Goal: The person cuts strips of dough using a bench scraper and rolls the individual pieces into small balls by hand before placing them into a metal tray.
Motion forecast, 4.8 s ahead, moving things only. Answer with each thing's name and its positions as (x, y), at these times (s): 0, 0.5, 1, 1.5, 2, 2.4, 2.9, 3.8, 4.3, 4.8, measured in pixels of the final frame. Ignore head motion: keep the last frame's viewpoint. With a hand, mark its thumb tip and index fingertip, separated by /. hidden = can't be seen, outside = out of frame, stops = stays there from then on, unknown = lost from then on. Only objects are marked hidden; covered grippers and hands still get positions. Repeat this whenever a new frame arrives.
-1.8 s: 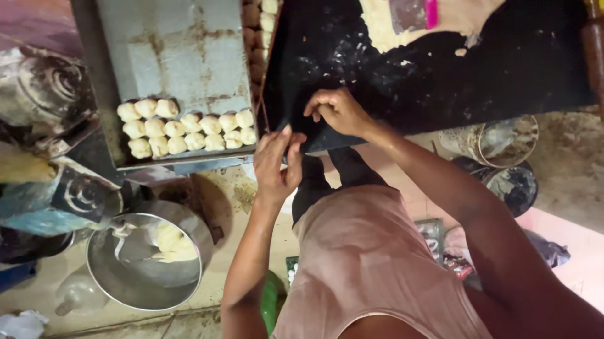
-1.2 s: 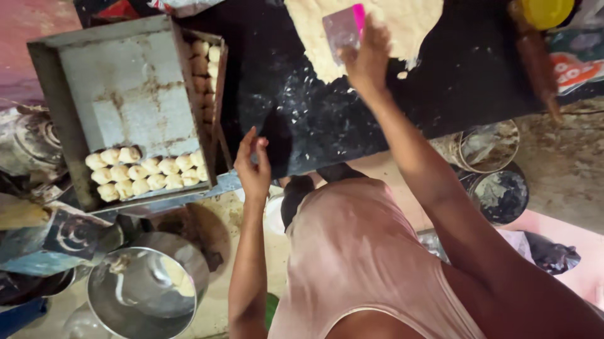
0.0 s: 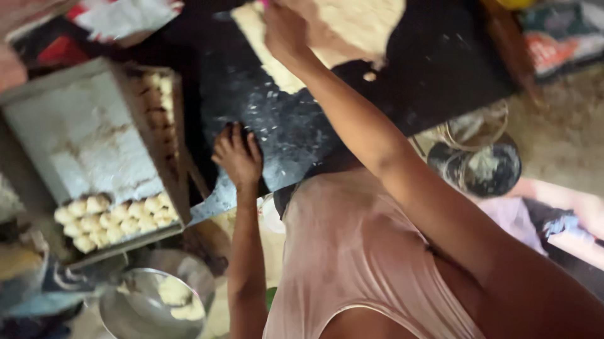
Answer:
bench scraper with pink handle: (263, 8) (294, 24) (304, 39) (313, 54) (325, 51) (334, 49) outside outside (376, 21) outside
right hand: (273, 24)/(268, 2) (293, 38)/(293, 10) outside (311, 36)/(312, 1) outside (332, 36)/(334, 14) outside outside (376, 20)/(384, 4) outside

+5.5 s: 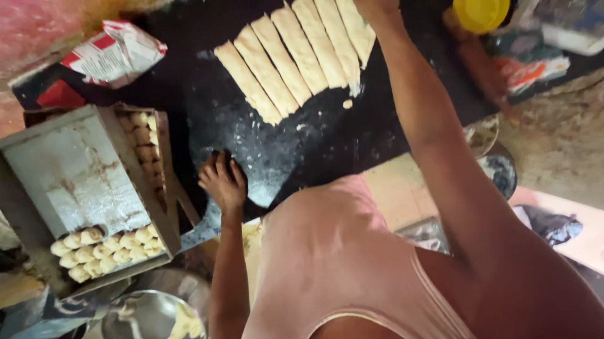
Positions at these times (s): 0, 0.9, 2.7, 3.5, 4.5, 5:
bench scraper with pink handle: hidden (302, 46) (245, 74) (256, 86) (213, 115) (213, 115)
long dough strip: (247, 83) hidden (252, 124) (253, 126) hidden hidden
small dough piece: hidden hidden hidden (221, 152) (202, 160) (166, 180)
left hand: (234, 158)/(223, 148) (229, 156)/(227, 145) (225, 146)/(217, 139) (222, 154)/(218, 149) (209, 158)/(189, 142) (172, 185)/(114, 166)

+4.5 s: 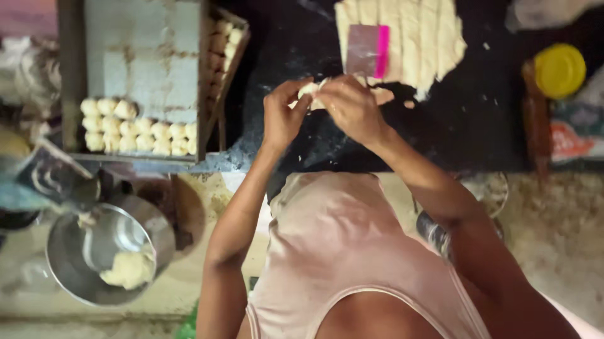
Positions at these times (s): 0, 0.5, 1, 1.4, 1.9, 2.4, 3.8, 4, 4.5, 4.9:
small dough piece: (308, 91) (280, 89) (292, 95) (270, 84) (271, 100) (286, 105) (308, 103) (306, 111) (227, 131) (169, 120)
left hand: (312, 94)/(305, 70) (276, 97)/(242, 54) (283, 100)/(289, 82) (272, 92)/(265, 74) (271, 107)/(256, 85) (281, 113)/(271, 84) (306, 113)/(300, 106) (295, 113)/(297, 100) (191, 142)/(199, 140) (117, 135)/(104, 116)
right hand: (320, 100)/(316, 91) (293, 91)/(287, 74) (296, 95)/(292, 81) (313, 111)/(315, 94) (266, 102)/(264, 91) (319, 117)/(320, 117) (314, 121)/(309, 114) (310, 133)/(304, 122) (226, 138)/(212, 121) (145, 88)/(146, 85)

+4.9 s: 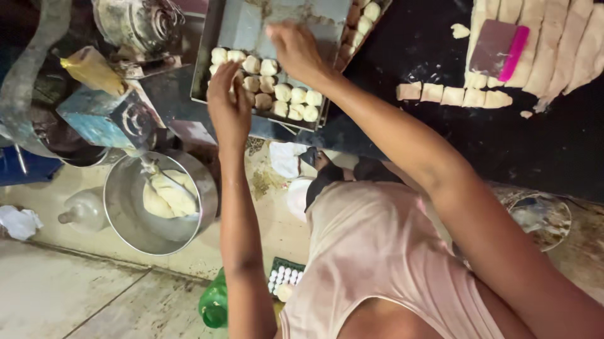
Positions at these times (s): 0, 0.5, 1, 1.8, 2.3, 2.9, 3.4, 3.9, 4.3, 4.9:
small dough piece: (409, 91) (427, 97) (417, 86) (435, 88) (392, 92) (305, 82) (297, 87) (289, 92) stops
small dough piece: (431, 92) (431, 92) (431, 92) (431, 92) (431, 92) (431, 92) (410, 96) (396, 98) (448, 110) (452, 101)
left hand: (238, 75)/(234, 53) (335, 76)/(336, 68) (415, 91)/(425, 77) (433, 94)/(432, 83) (393, 101)/(402, 82) (282, 92)/(263, 65) (330, 94)/(326, 70) (400, 102)/(401, 89) (446, 110)/(454, 90) (444, 100)/(452, 92)
right hand: (266, 35)/(264, 33) (423, 98)/(420, 88) (429, 98)/(433, 80) (445, 90)/(445, 81) (405, 100)/(405, 91) (312, 93)/(301, 78) (444, 126)/(440, 121) (438, 96)/(436, 88) (451, 114)/(456, 97) (459, 107)/(464, 94)

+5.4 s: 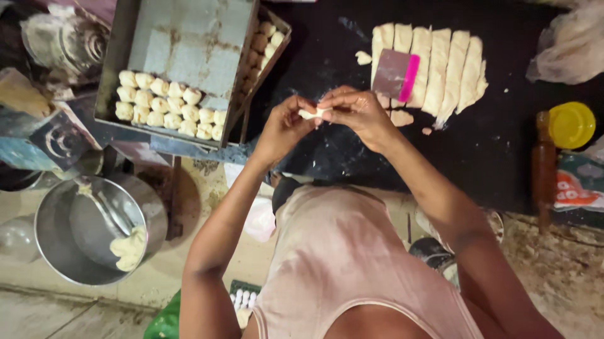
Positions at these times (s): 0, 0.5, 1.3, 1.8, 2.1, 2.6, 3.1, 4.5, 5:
small dough piece: (314, 113) (289, 114) (240, 114) (216, 114) stops
small dough piece: (374, 121) (374, 121) (374, 121) (337, 121) (335, 128) (336, 123) (375, 136) hidden (222, 123)
small dough piece: (395, 129) (395, 129) (395, 129) (395, 129) (395, 129) (395, 129) (395, 129) (395, 129) (309, 123)
left hand: (319, 120)/(318, 111) (284, 121)/(292, 106) (233, 113)/(241, 104) (331, 119)/(335, 104) (331, 132)/(337, 120) (338, 127)/(339, 115) (378, 142)/(383, 132) (255, 127)/(257, 107) (310, 126)/(314, 120)
right hand: (326, 109)/(323, 102) (283, 115)/(279, 90) (340, 137)/(336, 125) (337, 129)/(339, 116) (345, 129)/(341, 114) (421, 134)/(425, 125) (389, 142)/(390, 133) (359, 155)/(358, 147) (350, 106)/(352, 92)

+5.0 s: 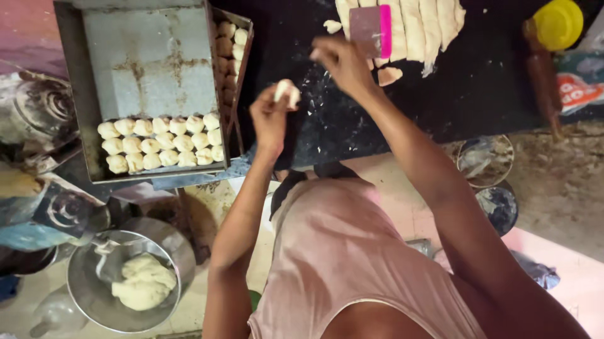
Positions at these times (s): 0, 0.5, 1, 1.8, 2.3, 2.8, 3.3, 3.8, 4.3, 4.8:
small dough piece: (287, 93) (273, 69) (292, 89) (265, 114) (221, 131) (71, 99) (84, 120) stops
small dough piece: (389, 75) (389, 75) (389, 75) (389, 75) (389, 75) (389, 75) (389, 75) (299, 111) (286, 90) (289, 79)
left hand: (288, 96)/(289, 88) (277, 74)/(271, 61) (291, 91)/(290, 76) (250, 131)/(244, 123) (205, 153)/(206, 129) (22, 208)/outside (67, 133)/(6, 130) (290, 125)/(289, 103) (285, 108)/(282, 92) (296, 110)/(295, 91)
right hand: (321, 59)/(318, 43) (293, 86)/(287, 80) (299, 92)/(291, 80) (267, 133)/(256, 113) (203, 148)/(190, 135) (80, 127)/(51, 122) (293, 116)/(288, 110) (302, 122)/(293, 110) (294, 98)/(278, 92) (301, 98)/(286, 79)

